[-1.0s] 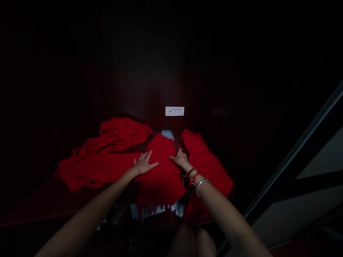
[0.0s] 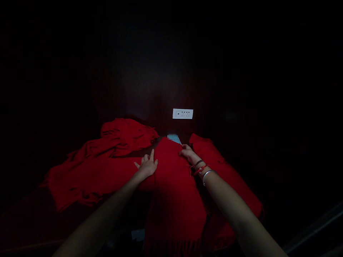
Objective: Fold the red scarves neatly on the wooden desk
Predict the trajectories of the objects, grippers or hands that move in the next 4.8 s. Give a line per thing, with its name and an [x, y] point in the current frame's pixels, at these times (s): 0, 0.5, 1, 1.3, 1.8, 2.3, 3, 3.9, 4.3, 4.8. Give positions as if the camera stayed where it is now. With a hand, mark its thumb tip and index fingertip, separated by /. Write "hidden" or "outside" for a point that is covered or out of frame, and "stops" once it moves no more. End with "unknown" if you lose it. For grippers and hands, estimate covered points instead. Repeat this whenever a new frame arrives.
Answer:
red fringed scarf: [169, 175] [171, 175] [170, 175] [171, 174] [165, 181] [183, 177] [193, 175] [185, 176] [189, 178] [196, 180]
left hand: [159, 159]/[153, 150] [161, 160]/[152, 150] [156, 161]/[154, 151] [160, 160]/[157, 149] [146, 159]/[140, 152] [131, 163]/[130, 153] [189, 168]/[183, 157] [168, 180]/[171, 168] [175, 184]/[179, 182] [184, 181]/[190, 183]
right hand: [180, 153]/[181, 145] [181, 152]/[184, 143] [183, 157]/[189, 147] [185, 160]/[188, 146] [153, 162]/[156, 155] [197, 155]/[196, 147] [210, 166]/[209, 157] [201, 200]/[187, 194] [226, 199]/[215, 204] [219, 192]/[212, 182]

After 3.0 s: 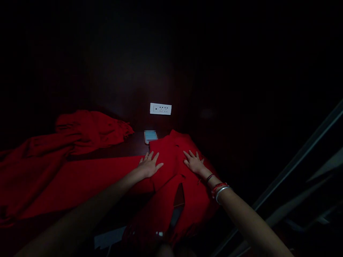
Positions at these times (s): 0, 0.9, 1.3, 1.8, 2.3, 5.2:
red fringed scarf: [167, 170] [156, 172] [160, 173] [168, 174] [167, 175] [134, 173]
left hand: [163, 163]/[158, 153] [138, 178]/[143, 164] [145, 181]/[150, 178] [155, 177]/[161, 178] [160, 179]/[156, 167] [119, 156]/[125, 151]
right hand: [184, 160]/[184, 152] [170, 194]/[155, 189] [193, 190]/[183, 196] [189, 184]/[183, 175] [187, 182]/[183, 170] [145, 207]/[142, 188]

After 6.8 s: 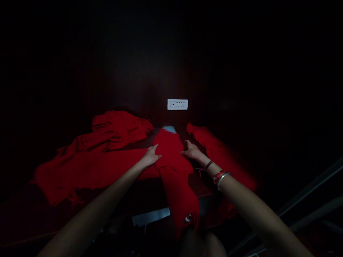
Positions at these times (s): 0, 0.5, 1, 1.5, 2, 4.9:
red fringed scarf: [168, 162] [172, 166] [178, 172] [173, 170] [171, 166] [162, 172]
left hand: [161, 155]/[158, 143] [161, 181]/[172, 182] [164, 183]/[167, 189] [160, 157]/[159, 151] [160, 159]/[153, 151] [137, 141]/[137, 140]
right hand: [182, 152]/[185, 142] [186, 176]/[188, 178] [203, 174]/[205, 166] [184, 158]/[187, 149] [186, 152]/[185, 144] [146, 155]/[146, 149]

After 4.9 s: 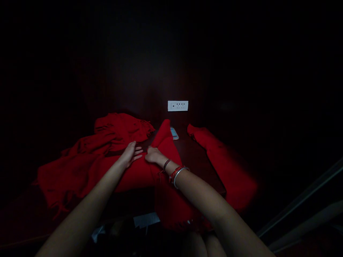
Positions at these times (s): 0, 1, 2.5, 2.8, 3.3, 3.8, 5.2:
red fringed scarf: [162, 173] [170, 170] [172, 172] [172, 168] [168, 165] [169, 165] [165, 171]
left hand: [137, 142]/[138, 141] [157, 149]/[158, 141] [161, 174]/[166, 162] [163, 149]/[159, 142] [159, 150]/[153, 146] [154, 153]/[149, 149] [141, 153]/[138, 146]
right hand: [147, 157]/[147, 151] [181, 156]/[180, 147] [193, 169]/[184, 167] [174, 144]/[176, 137] [172, 147]/[173, 139] [167, 152]/[167, 143] [158, 166]/[152, 160]

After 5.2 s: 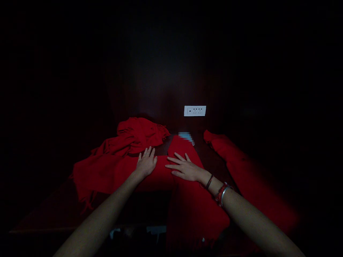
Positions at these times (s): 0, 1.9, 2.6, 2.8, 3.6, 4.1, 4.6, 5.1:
red fringed scarf: [180, 180] [173, 174] [182, 174] [186, 170] [188, 181] [193, 182] stops
left hand: [156, 158]/[154, 150] [97, 158]/[91, 153] [161, 142]/[162, 137] [163, 145]/[161, 142] [169, 148]/[172, 147] [172, 152]/[174, 148] [167, 154]/[169, 150] [173, 157]/[174, 151]
right hand: [173, 174]/[167, 167] [182, 159]/[177, 154] [193, 149]/[192, 140] [221, 137]/[221, 128] [195, 151]/[195, 149] [214, 144]/[211, 143] [199, 149]/[196, 143] [201, 153]/[198, 149]

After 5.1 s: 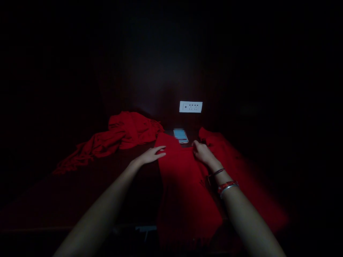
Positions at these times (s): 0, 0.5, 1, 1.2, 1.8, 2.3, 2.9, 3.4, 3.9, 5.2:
left hand: [165, 154]/[166, 148] [165, 154]/[171, 147] [161, 152]/[162, 143] [162, 152]/[163, 140] [178, 169]/[180, 157] [163, 156]/[163, 151] [167, 145]/[168, 144] unknown
right hand: [194, 150]/[191, 146] [184, 153]/[180, 145] [190, 150]/[188, 148] [197, 148]/[192, 143] [191, 147]/[187, 140] [180, 166]/[188, 153] [177, 160]/[180, 144] [176, 164]/[182, 150] [192, 150]/[191, 152] [199, 172]/[192, 161]

